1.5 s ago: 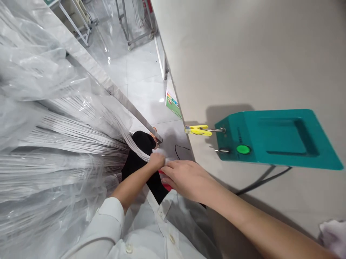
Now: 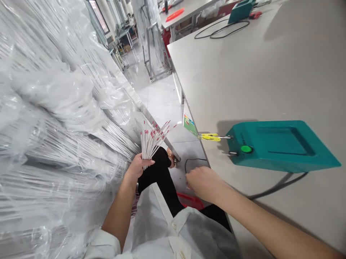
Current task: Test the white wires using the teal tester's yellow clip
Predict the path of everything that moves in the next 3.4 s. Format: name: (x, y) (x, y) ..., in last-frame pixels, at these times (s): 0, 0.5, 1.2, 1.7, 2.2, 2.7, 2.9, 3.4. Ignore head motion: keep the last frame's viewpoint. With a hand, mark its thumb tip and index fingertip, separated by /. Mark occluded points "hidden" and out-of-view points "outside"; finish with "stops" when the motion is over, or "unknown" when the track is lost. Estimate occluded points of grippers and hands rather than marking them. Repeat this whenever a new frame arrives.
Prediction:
bundle of white wires with red tips: (149, 147) (152, 142) (166, 151) (160, 147) (152, 146) (153, 144) (153, 143) (155, 141)
left hand: (155, 162)/(151, 160) (159, 158)/(154, 156) (170, 155)/(168, 153) (167, 153)/(165, 151) (155, 149)/(153, 147) unknown
right hand: (190, 183)/(192, 185) (190, 181)/(191, 183) (188, 180)/(187, 181) (190, 178)/(183, 174) (190, 180)/(183, 176) (190, 177)/(182, 175) (191, 177)/(183, 175) (188, 177)/(188, 178)

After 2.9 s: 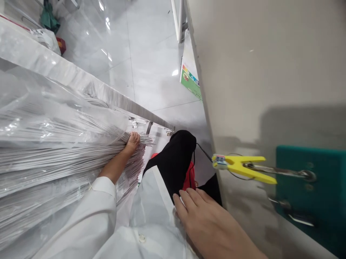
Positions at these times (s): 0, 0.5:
right hand: (185, 208)/(175, 197) (182, 211)/(181, 208)

